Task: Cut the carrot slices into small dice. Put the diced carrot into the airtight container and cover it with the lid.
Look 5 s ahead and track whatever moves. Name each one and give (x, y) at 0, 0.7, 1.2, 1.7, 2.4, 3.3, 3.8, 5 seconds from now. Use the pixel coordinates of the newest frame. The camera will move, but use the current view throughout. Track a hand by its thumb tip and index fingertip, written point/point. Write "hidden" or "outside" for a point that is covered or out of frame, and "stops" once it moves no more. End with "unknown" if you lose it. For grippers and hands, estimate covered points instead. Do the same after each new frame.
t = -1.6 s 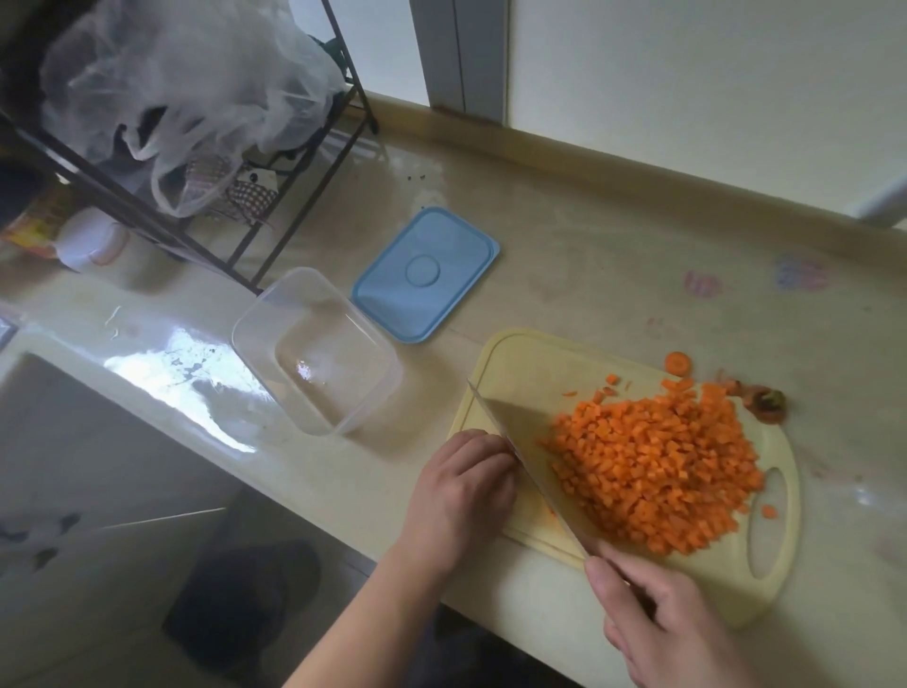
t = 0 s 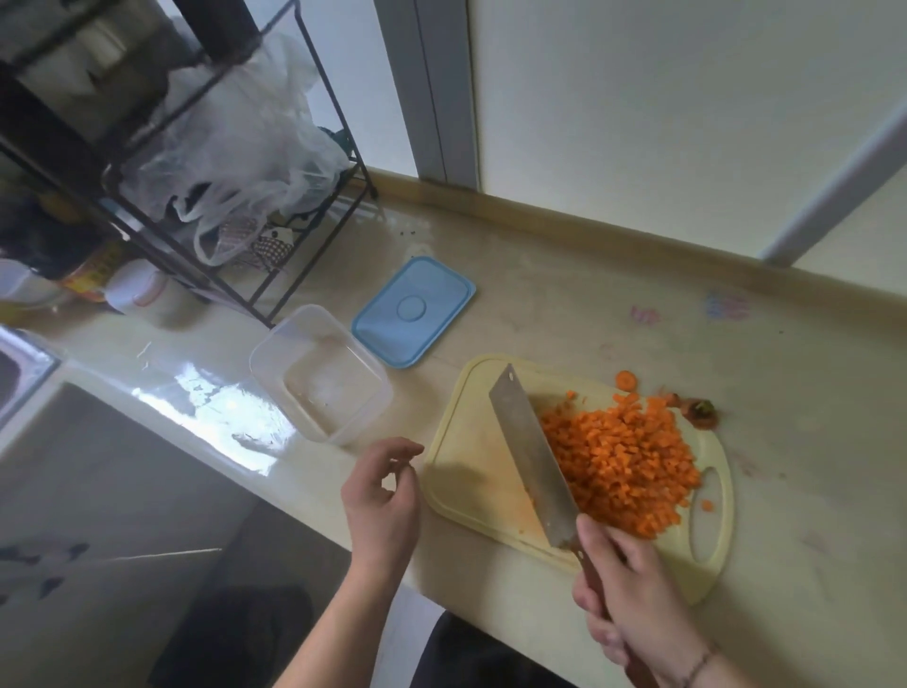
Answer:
steel cleaver with wooden handle: (536, 461) (608, 544) (694, 555) (763, 563) (761, 548) (722, 510) (686, 519) (722, 527)
diced carrot: (621, 462) (633, 457) (613, 469) (637, 480) (641, 477) (652, 461) (643, 471) (676, 467)
left hand: (397, 470)/(420, 448) (565, 479)/(537, 489) (476, 397)/(472, 392) (651, 471)/(655, 418) (668, 489)/(666, 425) (668, 497)/(666, 426) (678, 501)/(677, 430) (707, 501)/(704, 435)
right hand: (569, 515)/(567, 567) (640, 625)/(634, 596) unknown

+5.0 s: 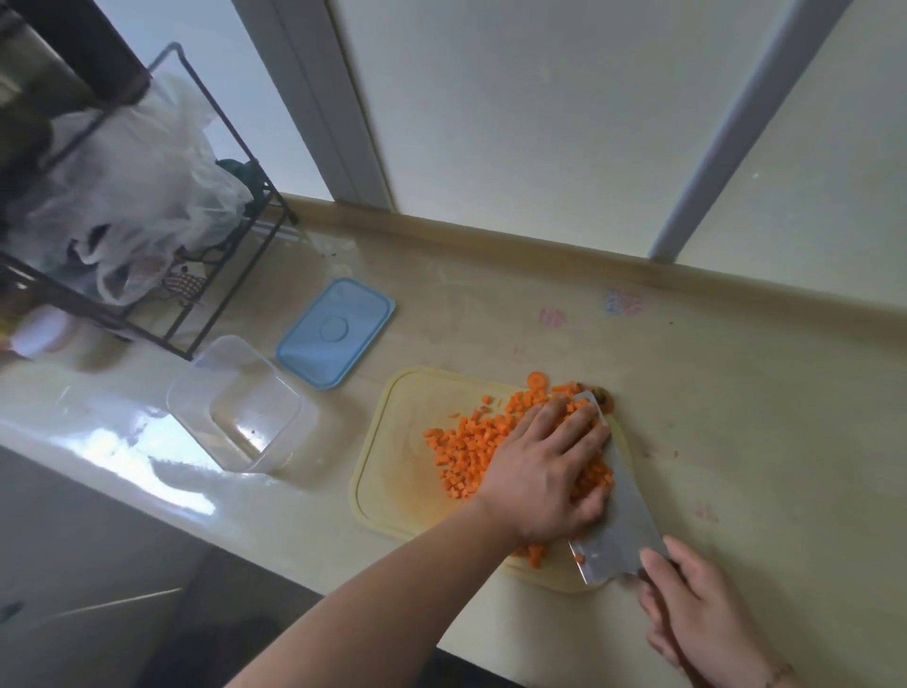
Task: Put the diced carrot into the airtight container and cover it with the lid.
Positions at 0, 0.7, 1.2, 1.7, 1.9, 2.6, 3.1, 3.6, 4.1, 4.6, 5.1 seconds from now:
steel cleaver with wooden handle: (618, 508) (382, 426) (269, 431) (260, 423) (253, 427) (247, 448) (246, 460) (257, 459) (261, 459) (488, 450) (621, 534)
diced carrot: (546, 461) (343, 387) (257, 415) (232, 406) (235, 403) (212, 397) (250, 409) stops
left hand: (600, 486)/(599, 425) (357, 397)/(347, 345) (256, 406)/(264, 372) (256, 439)/(279, 368) (252, 420)/(278, 357) (255, 380)/(272, 331) (270, 397)/(285, 330) (232, 369)/(241, 323) (248, 380)/(239, 332) (248, 386)/(229, 346) (537, 446)/(538, 394)
right hand: (642, 555)/(653, 585) (406, 443)/(423, 463) (297, 430)/(298, 444) (276, 421)/(280, 436) (272, 425)/(276, 440) (281, 440)/(289, 460) (276, 453)/(286, 471) (302, 470)/(312, 489) (310, 469)/(322, 489) (512, 538)/(522, 565) (631, 613)/(632, 637)

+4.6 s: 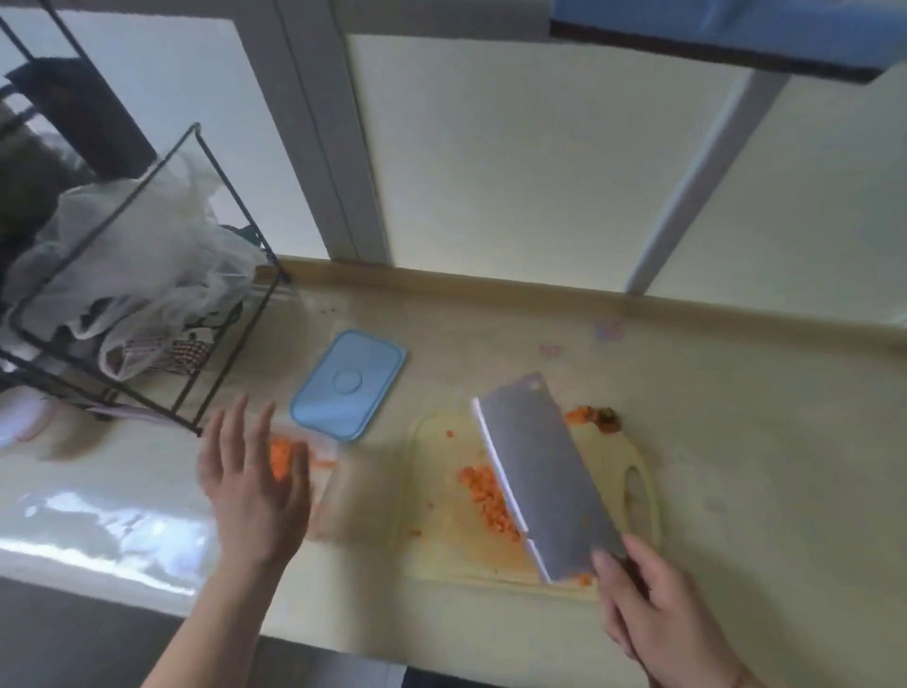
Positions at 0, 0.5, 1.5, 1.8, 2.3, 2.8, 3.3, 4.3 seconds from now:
steel cleaver with wooden handle: (546, 475) (658, 539) (585, 515) (589, 517) (606, 507) (617, 492) (431, 465) (295, 495)
left hand: (295, 446)/(268, 408) (572, 469)/(558, 422) (590, 522)/(568, 455) (587, 507)/(574, 454) (607, 501)/(588, 450) (616, 491)/(595, 437) (422, 443)/(395, 399) (284, 465)/(313, 436)
right hand: (587, 554)/(600, 578) (685, 610)/(689, 635) (588, 567)/(599, 577) (605, 579)/(606, 598) (627, 560)/(626, 605) (637, 552)/(629, 573) (457, 493)/(455, 514) (310, 506)/(301, 538)

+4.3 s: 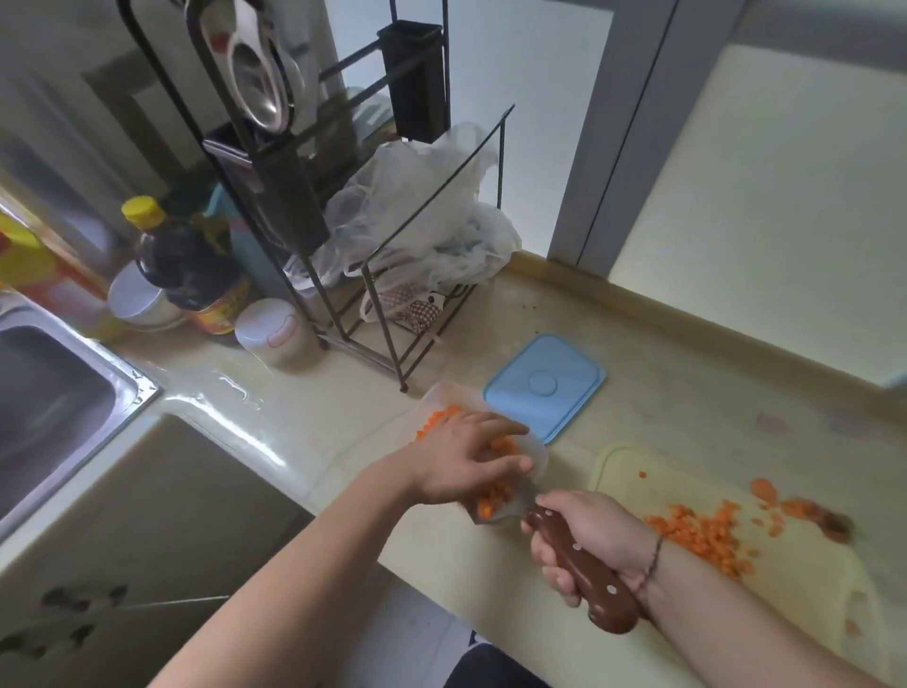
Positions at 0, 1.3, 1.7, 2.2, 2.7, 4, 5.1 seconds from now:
steel cleaver with wooden handle: (522, 489) (541, 511) (542, 540) (905, 649) (898, 620) (801, 594) (542, 506)
left hand: (528, 459)/(522, 431) (538, 512)/(556, 421) (469, 453)/(467, 418) (562, 479)/(557, 474) (786, 623)/(727, 532) (775, 542)/(729, 490) (507, 437)/(486, 413)
right hand: (533, 505)/(525, 535) (580, 532)/(577, 571) (597, 570)/(602, 604) outside outside (838, 645)/outside (566, 528)/(575, 551)

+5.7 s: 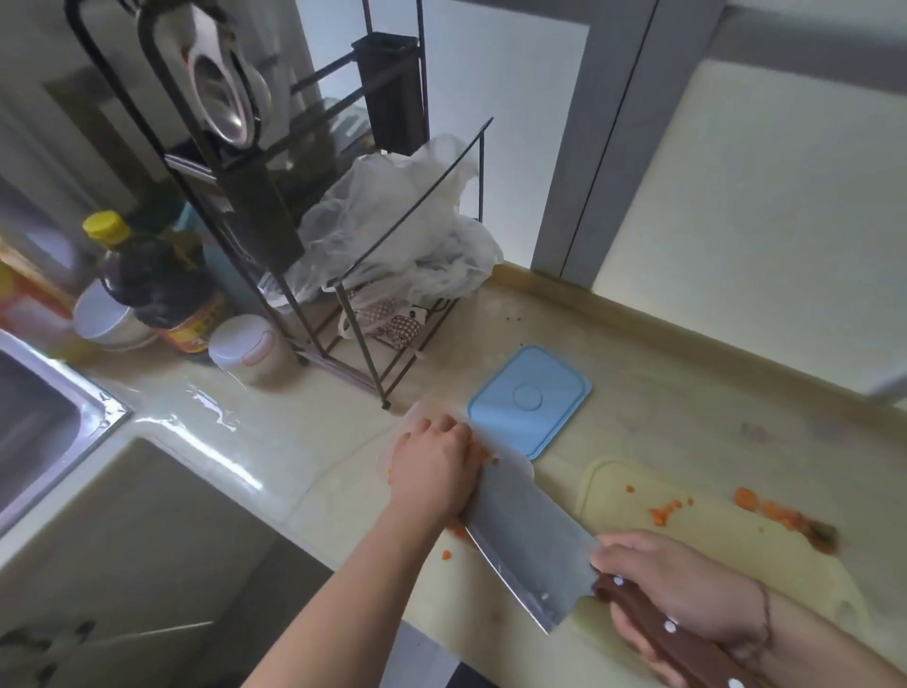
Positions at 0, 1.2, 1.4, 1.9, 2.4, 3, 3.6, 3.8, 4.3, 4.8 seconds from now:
steel cleaver with wooden handle: (527, 539) outside outside (777, 639) (761, 627) (747, 617) (751, 619) (762, 623) (765, 627) (777, 642)
left hand: (473, 439)/(463, 452) (713, 546)/(687, 474) (716, 556)/(687, 493) (756, 606)/(722, 550) (704, 585)/(693, 531) (704, 616)/(647, 536) (734, 574)/(672, 502) (750, 587)/(696, 516) (740, 577)/(688, 509) (689, 561)/(663, 495)
right hand: (588, 561)/(600, 584) outside outside outside outside outside outside outside outside outside

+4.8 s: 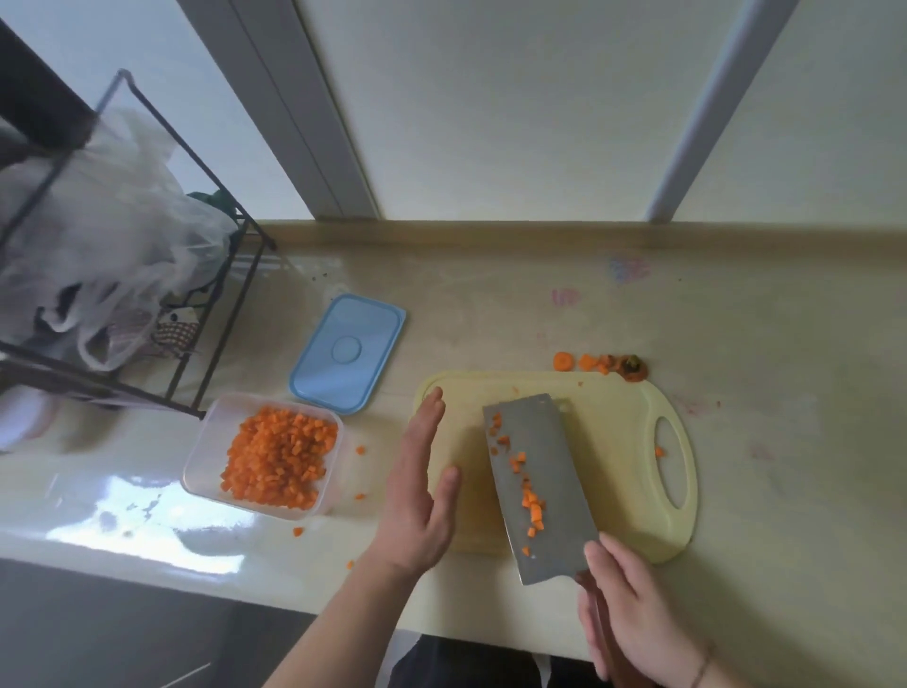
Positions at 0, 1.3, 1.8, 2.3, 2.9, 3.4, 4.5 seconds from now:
steel cleaver with wooden handle: (540, 488) (273, 523) (526, 454) (568, 504) (797, 406) (772, 399) hidden
blue container lid: (349, 353) (349, 353) (349, 353) (355, 348) (361, 346) (405, 312) (238, 449)
left hand: (455, 450)/(442, 396) (264, 439)/(282, 384) (308, 378)/(289, 340) (375, 374)/(322, 322) (396, 376)/(327, 307) (410, 382)/(362, 263) (170, 476)/(147, 467)
right hand: (579, 545)/(579, 573) (402, 494)/(435, 523) (576, 497)/(610, 526) (556, 492)/(579, 521) (834, 458)/(853, 506) (551, 306)/(557, 343) (304, 443)/(310, 388)

